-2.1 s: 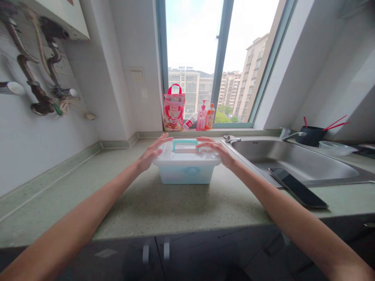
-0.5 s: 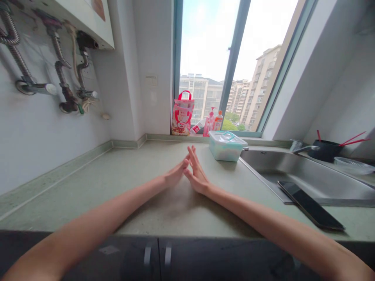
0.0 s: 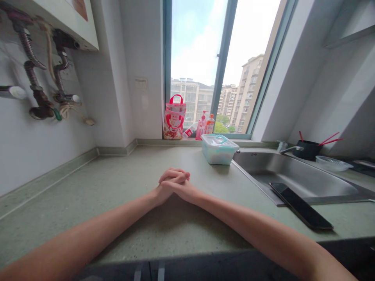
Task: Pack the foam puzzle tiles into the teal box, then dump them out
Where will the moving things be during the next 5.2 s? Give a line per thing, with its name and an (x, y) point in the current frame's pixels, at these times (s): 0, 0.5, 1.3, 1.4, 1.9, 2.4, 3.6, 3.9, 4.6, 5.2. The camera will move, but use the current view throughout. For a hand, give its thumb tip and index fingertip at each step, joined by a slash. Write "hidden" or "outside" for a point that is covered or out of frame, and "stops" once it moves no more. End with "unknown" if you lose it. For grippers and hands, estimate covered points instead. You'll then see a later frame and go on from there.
teal plastic box: (219, 153) (219, 153) (219, 153) (219, 153) (219, 153) (219, 153) (216, 154) (203, 157) (175, 169) (172, 176)
clear lid with teal handle: (220, 141) (220, 141) (220, 141) (220, 141) (220, 141) (220, 141) (217, 143) (204, 144) (176, 152) (172, 156)
left hand: (182, 179)/(186, 177) (188, 178)/(188, 185) unknown

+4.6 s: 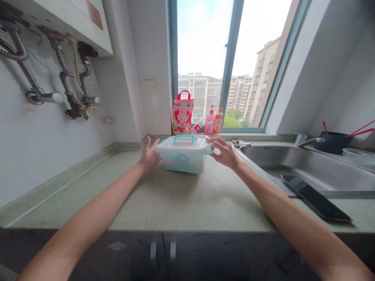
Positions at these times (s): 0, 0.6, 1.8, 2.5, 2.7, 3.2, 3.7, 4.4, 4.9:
clear lid with teal handle: (184, 144) (181, 148) (184, 148) (185, 148) (185, 148) (185, 149) (230, 122) (221, 151) (222, 151)
left hand: (149, 137)/(160, 139) (159, 147)/(163, 140) (158, 151)/(167, 141) (163, 149)/(168, 146) (163, 151)/(167, 155) (163, 153)/(164, 158) (164, 153)/(162, 158) (163, 154)/(162, 158) (164, 153)/(165, 156)
right hand: (209, 151)/(211, 152) (210, 158)/(211, 157) (211, 157)/(212, 157) (212, 144)/(207, 139) (200, 148)/(195, 139) (195, 146)/(190, 145) (236, 133)/(234, 126) (218, 155)/(221, 147) (222, 161)/(229, 165)

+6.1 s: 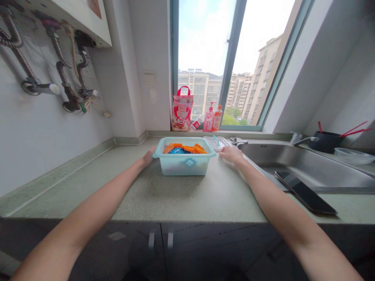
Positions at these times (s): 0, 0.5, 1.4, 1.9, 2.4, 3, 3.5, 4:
teal plastic box: (184, 159) (183, 158) (179, 157) (167, 153) (167, 150) (165, 150) (162, 150) (158, 147)
pile of colorful foam puzzle tiles: (185, 149) (184, 149) (176, 149) (164, 144) (165, 142) (167, 137) hidden hidden
left hand: (162, 149)/(162, 154) (157, 138)/(163, 141) (162, 143)/(163, 135) (151, 141)/(151, 142) (153, 137)/(152, 135) (169, 132)/(170, 128) (168, 141)/(169, 129) (163, 136)/(161, 127)
right hand: (220, 153)/(222, 152) (206, 141)/(204, 143) (199, 145)/(198, 147) (188, 163)/(187, 143) (182, 167)/(184, 146) (180, 167)/(181, 145) (180, 171)/(180, 146) (182, 171)/(180, 148)

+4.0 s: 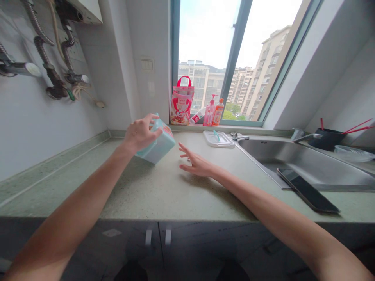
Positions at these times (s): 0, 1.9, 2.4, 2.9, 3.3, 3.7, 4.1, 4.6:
teal plastic box: (156, 141) (141, 137) (137, 135) (144, 135) (161, 137) (182, 141) (186, 141) (198, 138)
pile of colorful foam puzzle tiles: hidden (105, 162) (110, 161) (111, 161) (117, 156) stops
left hand: (161, 130)/(159, 119) (124, 125)/(127, 120) (115, 128)/(117, 124) (125, 130)/(125, 128) (144, 135)/(145, 131) (165, 145)/(165, 143) (170, 150)/(172, 142) (175, 168)/(181, 144)
right hand: (181, 167)/(179, 142) (184, 168)/(181, 145) (184, 168)/(181, 145) (184, 168)/(181, 145) (184, 167)/(182, 142) (187, 153)/(197, 128) (192, 150)/(188, 129) (183, 160)/(172, 149)

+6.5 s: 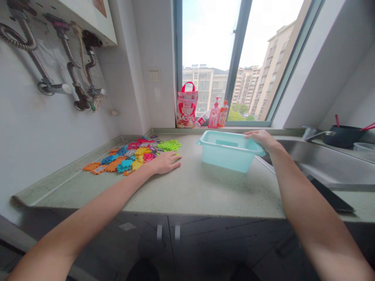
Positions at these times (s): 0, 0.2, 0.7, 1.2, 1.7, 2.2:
teal plastic box: hidden (230, 151) (231, 149) (234, 146) stops

